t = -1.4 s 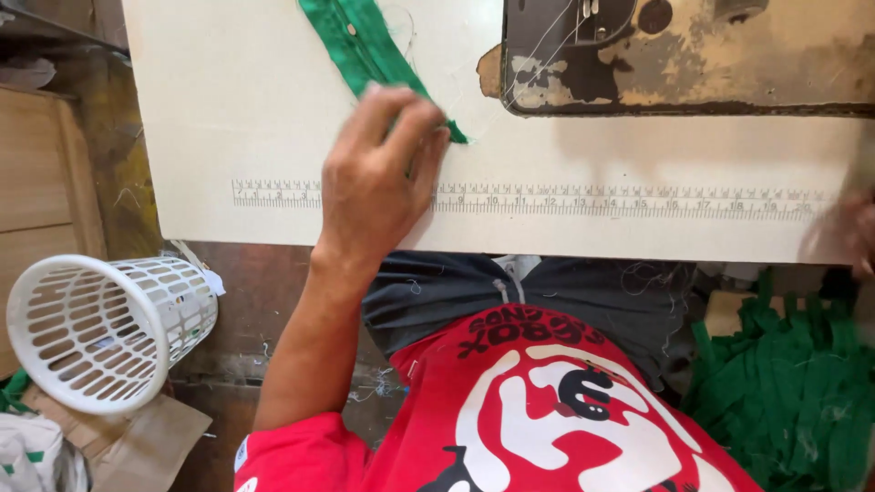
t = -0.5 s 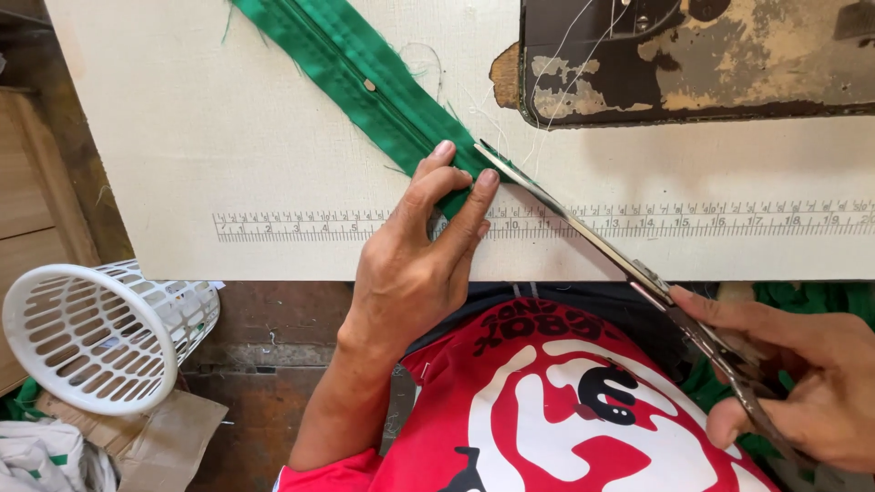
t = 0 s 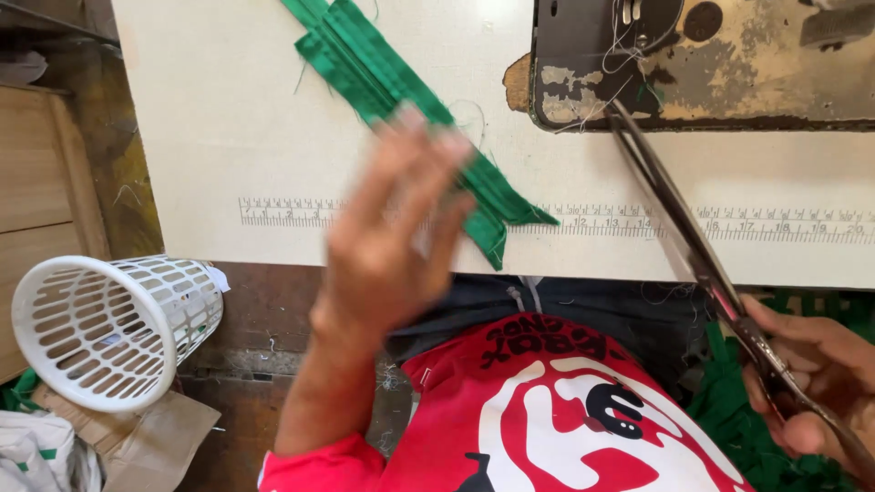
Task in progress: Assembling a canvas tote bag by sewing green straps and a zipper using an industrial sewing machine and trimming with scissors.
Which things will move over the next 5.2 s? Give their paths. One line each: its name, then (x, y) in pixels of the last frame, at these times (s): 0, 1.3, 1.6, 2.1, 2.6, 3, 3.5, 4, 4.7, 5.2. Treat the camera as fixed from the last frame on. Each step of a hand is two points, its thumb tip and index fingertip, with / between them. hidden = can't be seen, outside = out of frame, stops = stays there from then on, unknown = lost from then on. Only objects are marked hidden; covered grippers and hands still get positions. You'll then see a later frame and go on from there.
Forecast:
green zipper panel: (390, 96) (458, 180) (499, 224) (499, 224) (353, 125) (367, 180) (435, 195) (417, 178) (414, 179) (422, 179)
large metal scissors: (725, 301) (678, 298) (627, 304) (619, 289) (720, 277) (683, 334) (649, 313) (644, 306) (648, 300) (613, 278)
left hand: (482, 192)/(456, 135) (502, 214)/(395, 120) (544, 257)/(438, 166) (545, 261)/(443, 163) (401, 200)/(379, 153) (460, 216)/(365, 149) (515, 247)/(406, 187) stops
right hand: (785, 423)/(752, 300) (745, 410)/(694, 300) (649, 412)/(635, 291) (641, 380)/(627, 286) (720, 409)/(734, 268) (746, 452)/(702, 328) (684, 436)/(665, 299) (685, 418)/(660, 294) (699, 400)/(656, 289) (641, 402)/(618, 261)

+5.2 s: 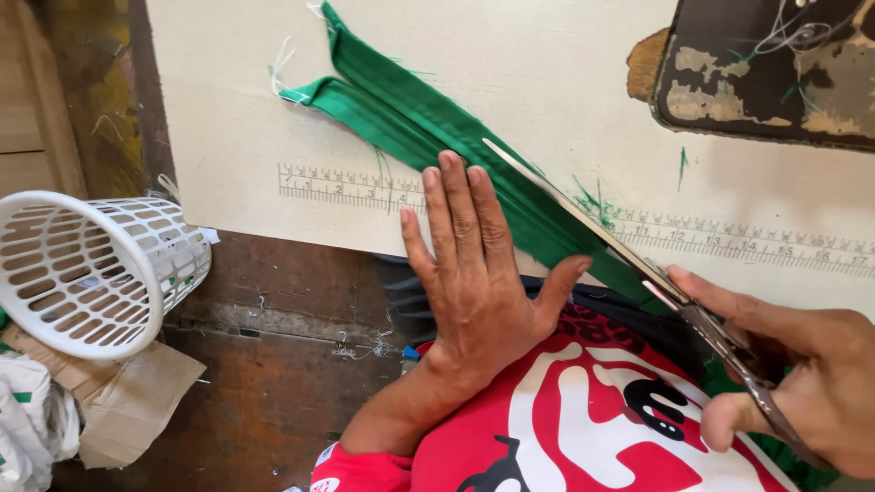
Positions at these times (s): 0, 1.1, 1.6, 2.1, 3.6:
green zipper panel: (499, 171) (507, 223) (524, 209) (530, 196) (608, 196)
large metal scissors: (670, 292) (635, 278) (679, 345) (653, 316) outside
left hand: (591, 257)/(479, 177) (537, 231)/(380, 144) (336, 205)/(306, 180) (355, 173)/(383, 119) (757, 117)/(721, 94)
right hand: (686, 425)/(677, 275) (643, 400)/(642, 255) (729, 375)/(741, 406) (734, 398)/(651, 299) outside

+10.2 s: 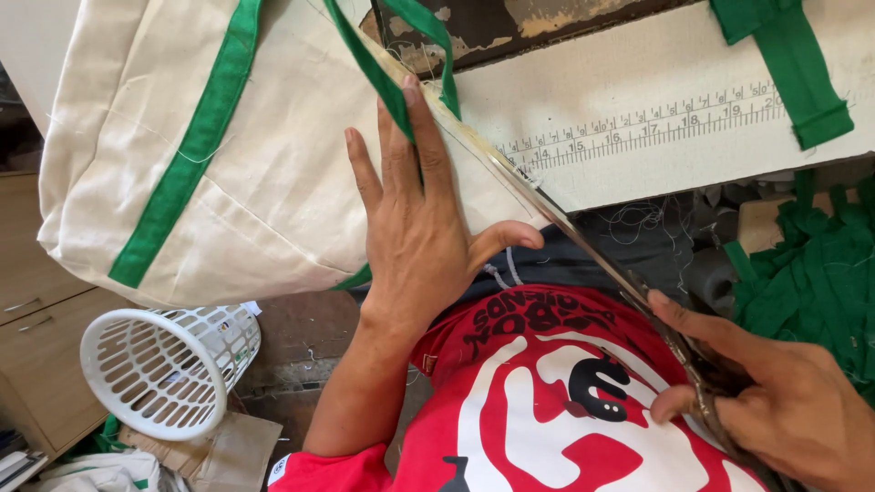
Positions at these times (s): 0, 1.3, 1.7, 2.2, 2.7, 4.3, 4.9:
large metal scissors: (643, 298) (560, 285) (630, 225) (553, 277) (479, 272) hidden outside
canvas tote bag with green straps: (267, 157) (274, 175) (288, 168) (306, 266) (313, 249) (251, 152) (246, 134)
left hand: (547, 239)/(416, 101) (268, 83)/outside (199, 155)/(92, 69) (369, 183)/(296, 97) (402, 190)/(294, 123) (436, 48)/outside (383, 69)/(368, 74)
right hand: (683, 399)/(653, 301) (598, 358)/(572, 250) (692, 300)/(659, 203) (633, 389)/(586, 250) (502, 348)/(508, 237) unknown

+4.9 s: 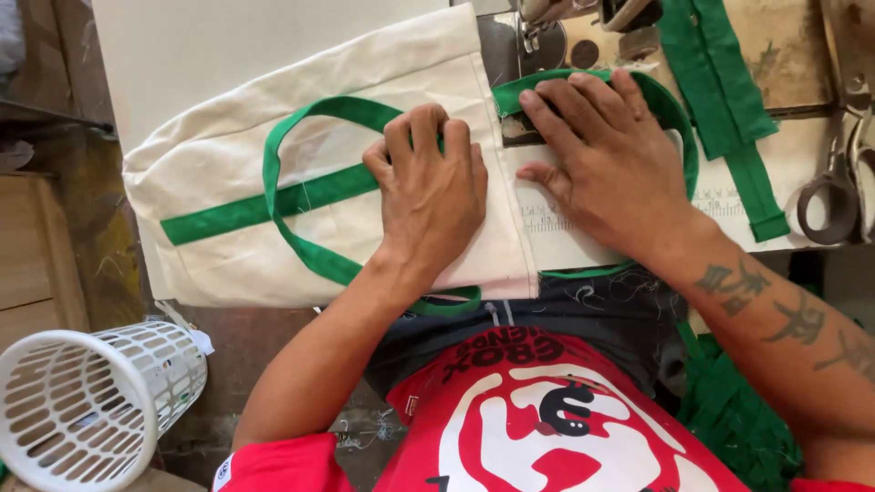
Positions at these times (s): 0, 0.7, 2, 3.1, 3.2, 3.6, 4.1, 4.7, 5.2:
canvas tote bag with green straps: (342, 178) (377, 191) (346, 196) (344, 192) (345, 192) (338, 185) (332, 178) (363, 205) (361, 210)
left hand: (469, 146)/(459, 147) (401, 149)/(361, 141) (367, 42)/(402, 15) (421, 69)/(394, 58) (418, 71)/(394, 60) (453, 180)/(438, 80) (406, 176)/(452, 71) (433, 78)/(480, 49) (482, 84)/(474, 85)
right hand: (515, 170)/(525, 95) (508, 177)/(563, 60) (463, 201)/(437, 114) (460, 177)/(452, 112) (452, 168)/(450, 95) (458, 210)/(449, 115) (461, 248)/(475, 204) (543, 242)/(559, 225) (530, 265)/(521, 237)

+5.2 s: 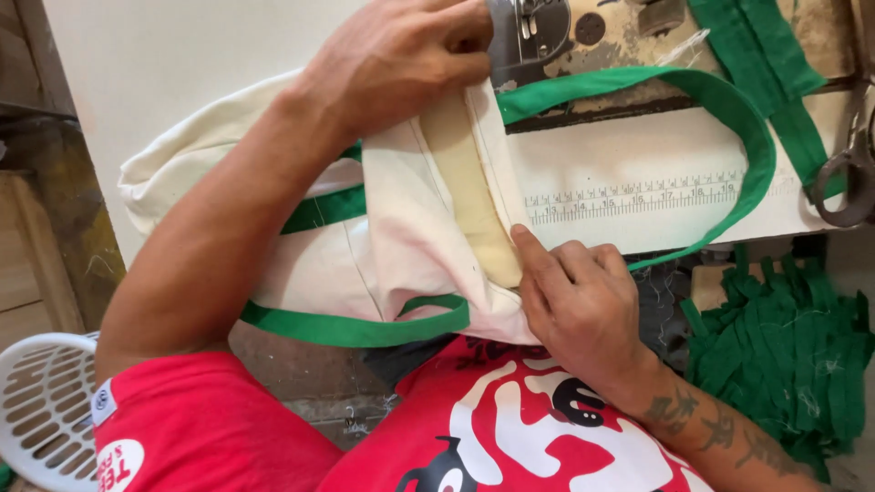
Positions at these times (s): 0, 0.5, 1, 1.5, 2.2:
canvas tote bag with green straps: (349, 205) (345, 197) (348, 202) (337, 206) (306, 191)
left hand: (472, 63)/(463, 64) (471, 75)/(444, 76) (468, 94)/(485, 82) (434, 93)/(432, 105) (448, 171)/(424, 95)
right hand: (529, 256)/(518, 227) (506, 250)/(513, 236) (498, 214)/(523, 216) (491, 249)/(463, 228) (438, 213)/(442, 157)

